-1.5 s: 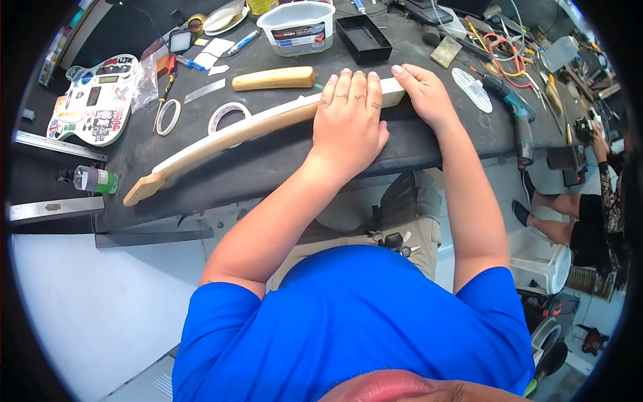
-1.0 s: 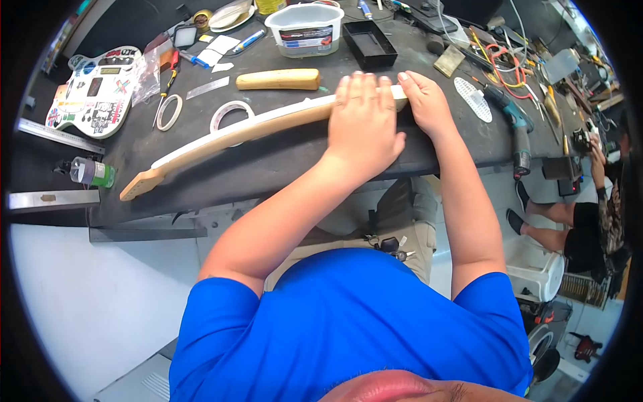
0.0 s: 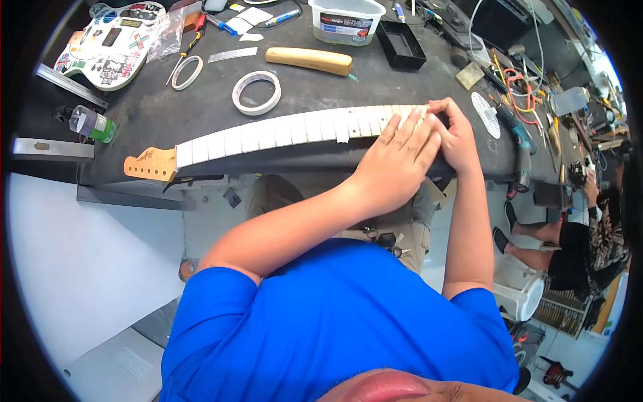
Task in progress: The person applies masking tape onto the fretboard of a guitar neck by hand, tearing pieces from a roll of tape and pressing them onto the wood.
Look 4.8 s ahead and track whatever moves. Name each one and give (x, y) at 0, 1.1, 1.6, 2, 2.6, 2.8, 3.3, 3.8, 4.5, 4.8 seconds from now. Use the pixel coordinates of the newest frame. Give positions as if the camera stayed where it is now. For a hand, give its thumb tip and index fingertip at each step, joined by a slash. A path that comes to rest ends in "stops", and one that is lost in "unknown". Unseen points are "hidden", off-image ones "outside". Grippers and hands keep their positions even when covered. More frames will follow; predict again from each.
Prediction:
wooden guitar neck: (281, 132) (280, 132) (281, 133) (280, 135) (286, 127) (284, 128) (277, 128) (278, 127) (298, 128) (280, 132)
left hand: (421, 176)/(434, 134) (338, 142)/(327, 113) (338, 142)/(335, 104) (338, 145)/(330, 108) (394, 145)/(400, 97) (407, 146)/(412, 104) (417, 148)/(409, 121) (415, 148)/(407, 122) (416, 149)/(413, 119) (416, 147)/(413, 117)
right hand: (429, 116)/(431, 112) (426, 116)/(429, 111) (427, 116)/(430, 111) (403, 152)/(411, 101) (411, 154)/(413, 114) (421, 157)/(415, 111) (428, 159)/(414, 112) (428, 153)/(414, 112) (452, 99)/(447, 111) (451, 95)/(447, 105)

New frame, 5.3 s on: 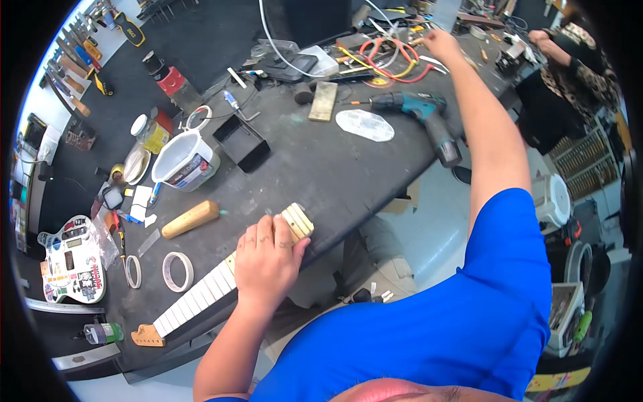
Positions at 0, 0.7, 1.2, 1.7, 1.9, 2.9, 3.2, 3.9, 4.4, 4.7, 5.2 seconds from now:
wider masking tape roll: (178, 271) (178, 271) (178, 271) (179, 264) (157, 261) (169, 249) (178, 251) (165, 250) (169, 239) (173, 234) (174, 259)
snap-off knife blade: hidden hidden (265, 190) (243, 210) stops
piece of masking tape: hidden hidden hidden hidden hidden hidden hidden (172, 252) (173, 248) (172, 246) (198, 262)
left hand: (302, 243)/(279, 217) (304, 243)/(278, 216) (292, 244)/(271, 229) (179, 289)/(179, 280) (163, 285)/(161, 276) (183, 275)/(174, 265) (190, 277)/(184, 266) (167, 265)/(167, 260) (175, 261)/(169, 250) (176, 258)/(180, 252) (185, 260)/(187, 249)
right hand: (419, 39)/(426, 39) (427, 42)/(427, 38) (258, 185)/(257, 177) (182, 221)/(182, 214) (191, 235)/(187, 225) (177, 242)/(174, 239) (188, 242)/(183, 238) (181, 243)/(179, 238) (179, 254)/(167, 240) (182, 254)/(175, 252) (214, 247)/(192, 244)

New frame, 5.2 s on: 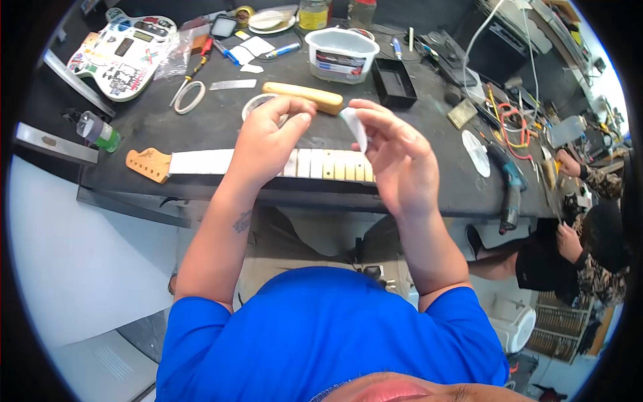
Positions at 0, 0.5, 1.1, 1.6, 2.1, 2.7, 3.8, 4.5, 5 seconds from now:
piece of masking tape: (355, 129) (342, 162) (331, 159) (329, 161) stops
left hand: (303, 120)/(309, 114) (334, 142)/(332, 148) (327, 141)/(329, 141) (322, 140)/(328, 137) (322, 140)/(327, 136) (323, 140)/(328, 136) (323, 139)/(328, 135) (316, 147)/(318, 141) (317, 187)/(328, 164)
right hand: (405, 132)/(355, 112) (366, 175)/(372, 140) (333, 183)/(331, 177) (337, 186)/(331, 180) (337, 186)/(330, 181) (337, 187)/(330, 181) (332, 185)/(327, 181) (345, 188)/(347, 160) (346, 186)/(352, 162)

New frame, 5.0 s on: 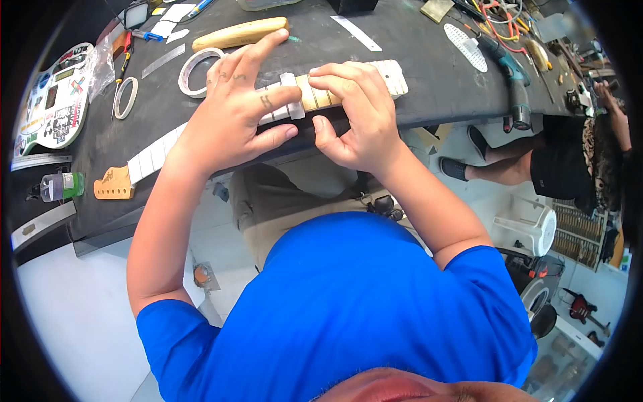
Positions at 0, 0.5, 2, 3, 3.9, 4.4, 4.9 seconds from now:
snap-off knife blade: (357, 33) (357, 33) (357, 33) (302, 86) (270, 101) (271, 101) (283, 110)
left hand: (286, 128)/(290, 96) (292, 134)/(299, 93) (266, 101)/(271, 65) (273, 72)/(281, 56) (260, 101)/(264, 99) (261, 102)/(265, 98) (273, 126)/(272, 116)
right hand: (320, 116)/(316, 83) (321, 115)/(318, 85) (364, 63)/(365, 48) (320, 57)/(324, 52) (372, 27)/(377, 28) stops

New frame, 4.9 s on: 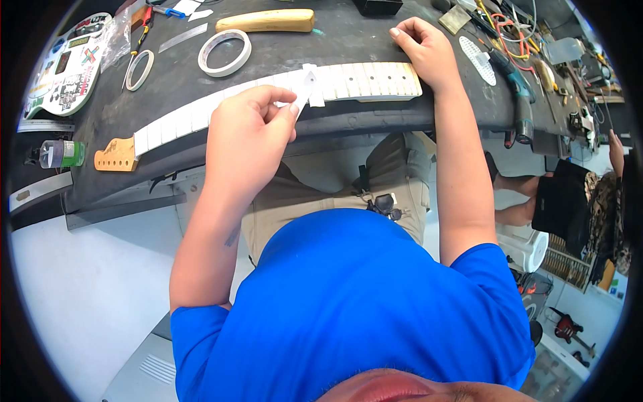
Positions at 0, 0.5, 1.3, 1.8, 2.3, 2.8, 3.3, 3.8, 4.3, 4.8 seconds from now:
wider masking tape roll: (224, 52) (224, 52) (224, 52) (224, 52) (224, 52) (224, 52) (224, 52) (224, 52) (281, 69) (260, 80)
snap-off knife blade: (302, 96) (313, 136) (293, 53) stops
thin sliver of masking tape: hidden hidden hidden hidden (314, 54) (322, 27) (381, 39) (432, 58) stops
left hand: (294, 109)/(291, 101) (299, 145)/(301, 136) (309, 102)/(303, 88) (312, 102)/(302, 79) (315, 106)/(293, 80) (318, 111)/(311, 69) (326, 111)/(301, 65) (203, 78)/(211, 60) (267, 103)/(274, 94) (283, 124)/(284, 99)
right hand: (392, 32)/(396, 35) (392, 31)/(396, 34) (392, 30)/(397, 32) (332, 104)/(324, 92) (315, 36)/(321, 34) (322, 16)/(332, 17) (424, 70)/(427, 62) (465, 67)/(465, 72) (343, 92)/(348, 70) (301, 99)/(302, 85)

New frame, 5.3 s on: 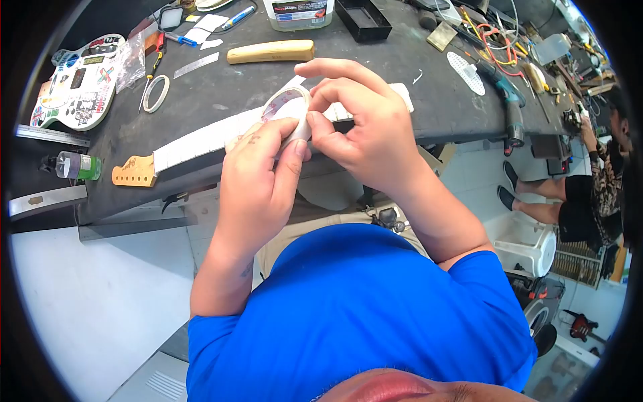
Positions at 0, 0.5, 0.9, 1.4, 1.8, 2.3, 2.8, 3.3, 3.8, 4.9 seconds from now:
wider masking tape roll: (285, 116) (280, 113) (298, 121) (291, 129) (240, 118) (246, 114) (227, 74) (228, 89) stops
piece of masking tape: hidden hidden hidden hidden (294, 108) (265, 110) (312, 152) (335, 102) (326, 100) (327, 103)
left hand: (302, 145)/(304, 128) (290, 135)/(295, 123) (305, 137)/(310, 135) (293, 144)/(296, 143) (263, 129)/(256, 126) (270, 135)/(271, 118) (238, 89)/(240, 85) (317, 74)/(323, 72) (318, 84)/(319, 87) (320, 88)/(322, 88)
right hand: (314, 117)/(319, 111) (311, 112)/(313, 102) (319, 111)/(325, 105) (315, 114)/(313, 107) (324, 108)/(329, 98) (279, 126)/(275, 110) (321, 147)/(320, 121) (390, 86)/(344, 78) (350, 114)/(339, 84) (338, 123)/(335, 117)

